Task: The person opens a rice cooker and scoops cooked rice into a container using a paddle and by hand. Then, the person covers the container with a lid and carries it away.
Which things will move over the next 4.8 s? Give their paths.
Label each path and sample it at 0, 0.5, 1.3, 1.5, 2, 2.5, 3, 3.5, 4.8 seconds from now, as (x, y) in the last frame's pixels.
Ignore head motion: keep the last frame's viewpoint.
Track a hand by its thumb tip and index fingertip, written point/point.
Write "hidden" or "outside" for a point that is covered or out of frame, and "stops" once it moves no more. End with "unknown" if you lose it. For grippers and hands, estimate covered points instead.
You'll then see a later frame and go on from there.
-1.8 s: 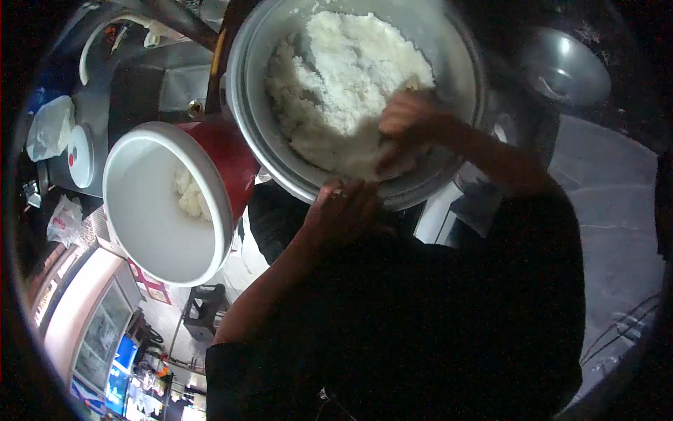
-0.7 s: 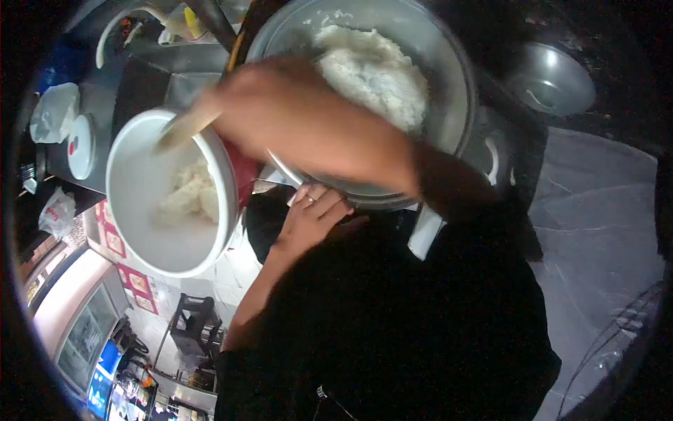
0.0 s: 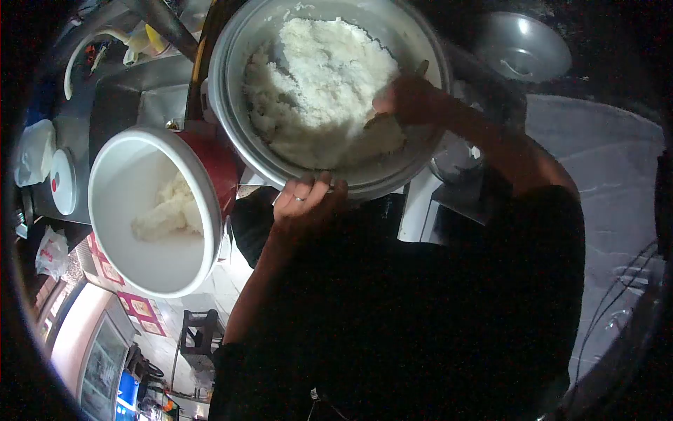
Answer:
wooden rice paddle: (381, 119) (376, 131) (105, 274) (139, 258) (333, 107) (314, 134) (306, 142) (314, 151) (130, 242)
left hand: (341, 196)/(340, 185) (351, 201)/(338, 182) (321, 198)/(319, 191) (322, 200)/(319, 191) (340, 201)/(245, 156) (346, 191)/(255, 145) (337, 199)/(242, 154) (341, 197)/(249, 152) (262, 169)/(241, 152)
right hand: (389, 115)/(390, 109) (380, 142)/(391, 127) (142, 259)/(120, 226) (175, 238)/(139, 225) (360, 112)/(351, 96) (324, 146)/(325, 137) (302, 164)/(319, 144) (294, 139)/(327, 155) (162, 233)/(151, 199)

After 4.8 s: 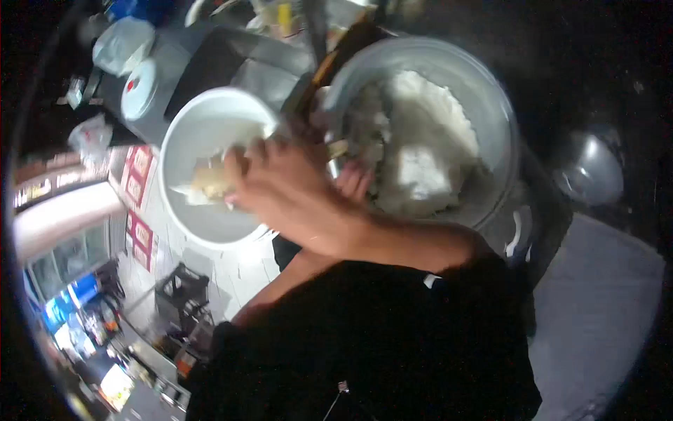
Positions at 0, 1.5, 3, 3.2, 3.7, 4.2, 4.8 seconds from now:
wooden rice paddle: (216, 179) (485, 134) (459, 173) (451, 178) (429, 200) (442, 186) (399, 196)
left hand: (339, 185)/(331, 163) (345, 186)/(324, 161) (400, 253)/(385, 224) (403, 254)/(386, 227) (405, 254)/(395, 223) (405, 243)/(392, 201) (389, 238)/(368, 179)
right hand: (249, 189)/(255, 159) (496, 157)/(500, 141) (469, 186)/(469, 177) (464, 195)/(464, 188) (445, 203)/(449, 204) (456, 185)/(463, 187) (414, 201)/(411, 194)

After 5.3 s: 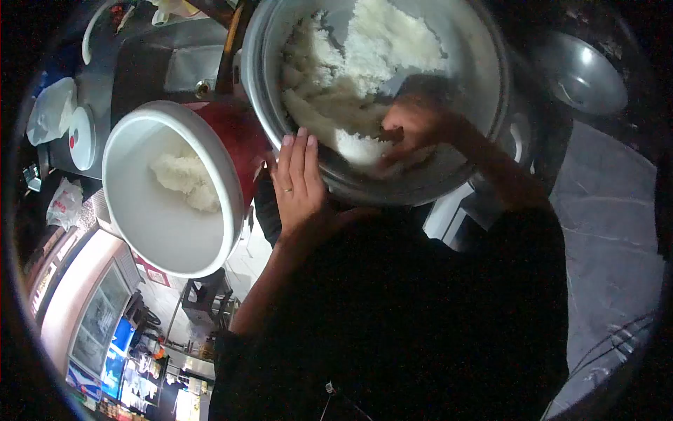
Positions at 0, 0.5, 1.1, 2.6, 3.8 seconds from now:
wooden rice paddle: (389, 135) (419, 107) (145, 236) (185, 60) (402, 152)
left hand: (368, 195)/(312, 138) (311, 173)/(312, 147) (362, 217)/(323, 173) (358, 211)/(313, 171) (349, 208)/(332, 170)
right hand: (386, 166)/(401, 135) (433, 171)/(450, 112) (142, 219)/(124, 214) (130, 129)/(175, 103) (413, 143)/(421, 138)

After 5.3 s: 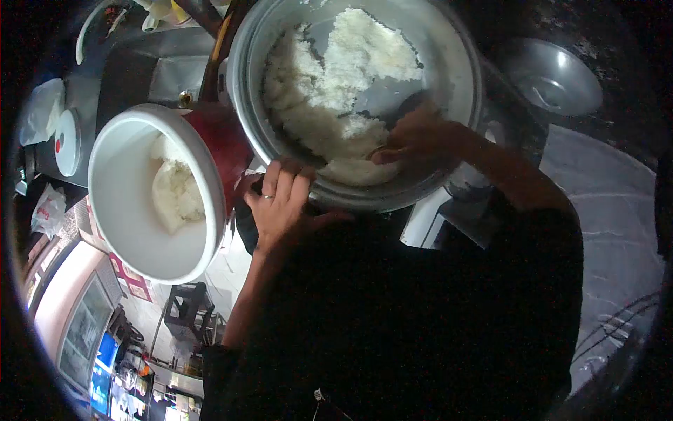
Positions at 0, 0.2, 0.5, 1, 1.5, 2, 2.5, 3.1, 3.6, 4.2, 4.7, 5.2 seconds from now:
wooden rice paddle: (381, 153) (371, 147) (371, 133) (173, 146) (154, 181) (169, 174) stops
slab of cooked rice: (368, 51) (368, 51) (368, 51) (368, 51) (368, 51) (368, 51) (351, 50) hidden hidden (437, 58) (66, 73) hidden
left hand: (332, 211)/(297, 171) (335, 215)/(299, 165) (316, 172)/(293, 128) (145, 280)/(113, 268) (124, 266)/(116, 241) (114, 249)/(129, 228) (91, 255)/(99, 237) unknown
right hand: (381, 164)/(393, 154) (369, 176)/(383, 148) (369, 176)/(385, 144) (169, 233)/(134, 165) (142, 224)/(131, 204) (396, 56)/(415, 46) (368, 49)/(383, 40) (363, 35)/(369, 32) (351, 48)/(372, 43) (455, 43)/(452, 26) unknown

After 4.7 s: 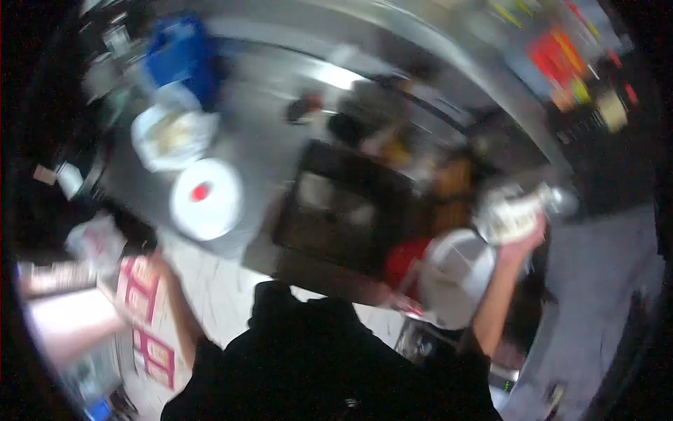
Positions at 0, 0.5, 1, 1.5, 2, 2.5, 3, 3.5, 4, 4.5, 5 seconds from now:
white plastic bag: (173, 131) (177, 127) (166, 131) (171, 124) (171, 124) (165, 120) (170, 128) (173, 133) stops
slab of cooked rice: (515, 214) (185, 116) hidden hidden hidden hidden hidden hidden hidden hidden hidden
sheet of crusted rice: hidden hidden hidden hidden hidden hidden hidden (467, 239) (467, 239) (461, 228) (462, 225)
left hand: (160, 240)/(147, 241) (147, 114)/(140, 116) (125, 106)/(128, 105) (147, 261)/(145, 254) (166, 212)/(154, 202) (181, 125)/(178, 128) (163, 146)/(162, 141) (259, 194)/(253, 168) (431, 242)/(422, 239) (414, 244)/(402, 239) (406, 244)/(393, 239)
right hand: (537, 211)/(527, 195) (213, 84)/(211, 82) (176, 161)/(176, 154) (326, 217)/(333, 210) (325, 212)/(339, 206) (194, 96)/(220, 64) (240, 143)/(243, 130) (503, 245)/(504, 238) (499, 248)/(491, 244) (482, 233)/(481, 225) (475, 244)/(474, 235)

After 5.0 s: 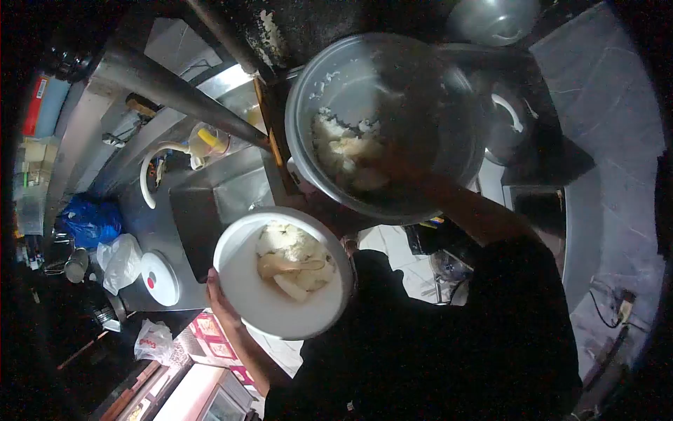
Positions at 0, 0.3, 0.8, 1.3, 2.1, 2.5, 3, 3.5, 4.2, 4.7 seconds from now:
white plastic bag: (119, 262) (119, 262) (119, 262) (119, 262) (109, 273) (102, 279) (118, 264) (125, 272) stops
sheet of crusted rice: (349, 149) (345, 147) (368, 136) (130, 237) (110, 261) (111, 268) hidden hidden hidden hidden
small clump of cooked rice: hidden hidden hidden hidden hidden hidden (330, 135) (330, 135) (326, 119) (332, 143)
left hand: (205, 277)/(213, 265) (205, 278)/(214, 267) (170, 297)/(175, 279) (105, 290)/(98, 298) (117, 282)/(117, 278) (108, 282)/(106, 275) (95, 273)/(94, 270) (187, 277)/(181, 268) (243, 317)/(236, 314) (254, 325)/(244, 324)
right hand: (375, 169)/(373, 153) (360, 175)/(356, 161) (377, 136)/(372, 116) (119, 249)/(133, 218) (106, 272)/(107, 266) (106, 275)/(106, 266) (136, 307)/(136, 292) (352, 137)/(349, 111) (331, 133)/(314, 110) (332, 157)/(328, 142)

